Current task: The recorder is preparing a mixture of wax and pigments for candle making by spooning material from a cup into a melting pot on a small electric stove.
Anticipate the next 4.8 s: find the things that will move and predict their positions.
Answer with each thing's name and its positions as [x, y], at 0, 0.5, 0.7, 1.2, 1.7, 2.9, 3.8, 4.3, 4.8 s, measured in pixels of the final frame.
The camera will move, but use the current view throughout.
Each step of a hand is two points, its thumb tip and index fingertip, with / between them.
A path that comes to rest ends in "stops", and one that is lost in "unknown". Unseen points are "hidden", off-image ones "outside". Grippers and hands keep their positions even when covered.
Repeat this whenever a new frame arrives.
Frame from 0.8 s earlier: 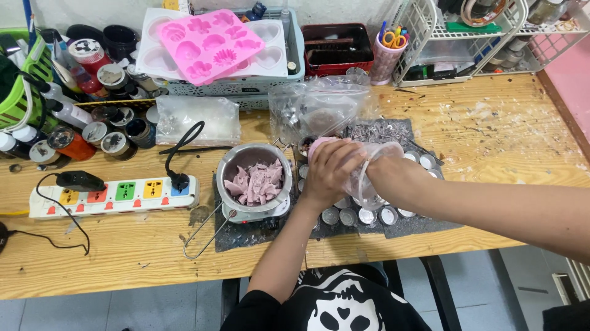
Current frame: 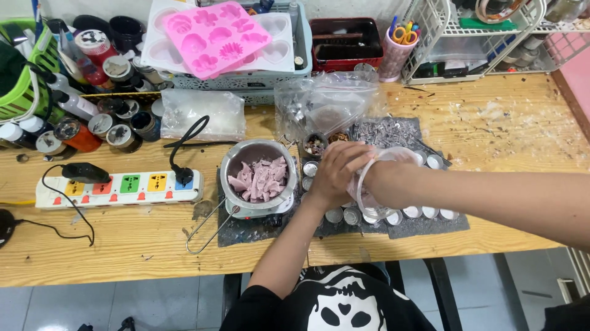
clear plastic cup of pink wax: [376, 178] [357, 152] [368, 157] [366, 138] [358, 160] [361, 171] [361, 174] [360, 177] [352, 165]
metal spoon: hidden [400, 149] [371, 137] [266, 151] [370, 142] [363, 164] hidden hidden [363, 168]
left hand: [373, 184]/[370, 157] [374, 170]/[354, 132] [374, 174]/[361, 145] [368, 175]/[344, 137] [370, 176]/[337, 141] [357, 170]/[341, 158] [364, 177]/[349, 164] [367, 184]/[351, 168] [365, 171]/[346, 157]
right hand: [376, 194]/[373, 188] [367, 149]/[393, 148] [337, 137]/[360, 146] [286, 158]/[282, 150] [381, 152]/[389, 142] [383, 173]/[382, 165] [361, 195]/[369, 190] [361, 198]/[363, 190] [371, 181]/[374, 173]

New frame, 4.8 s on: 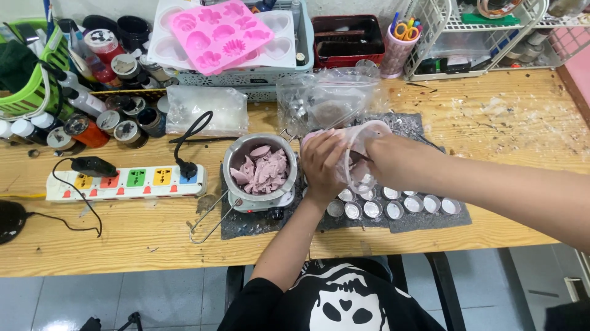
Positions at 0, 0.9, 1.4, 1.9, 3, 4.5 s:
clear plastic cup of pink wax: [350, 154] [358, 162] [365, 156] [368, 167] [370, 142] [207, 112]
metal spoon: [361, 157] [361, 168] [361, 168] [367, 172] [378, 155] [294, 128]
left hand: [364, 160]/[344, 146] [371, 167]/[346, 149] [374, 168]/[344, 141] [377, 177]/[357, 145] [382, 172]/[358, 126] [218, 136]/[215, 87]
right hand: [370, 170]/[372, 163] [387, 170]/[386, 167] [386, 174]/[384, 170] [400, 179]/[395, 170] [391, 157]/[401, 164] [307, 138]/[302, 132]

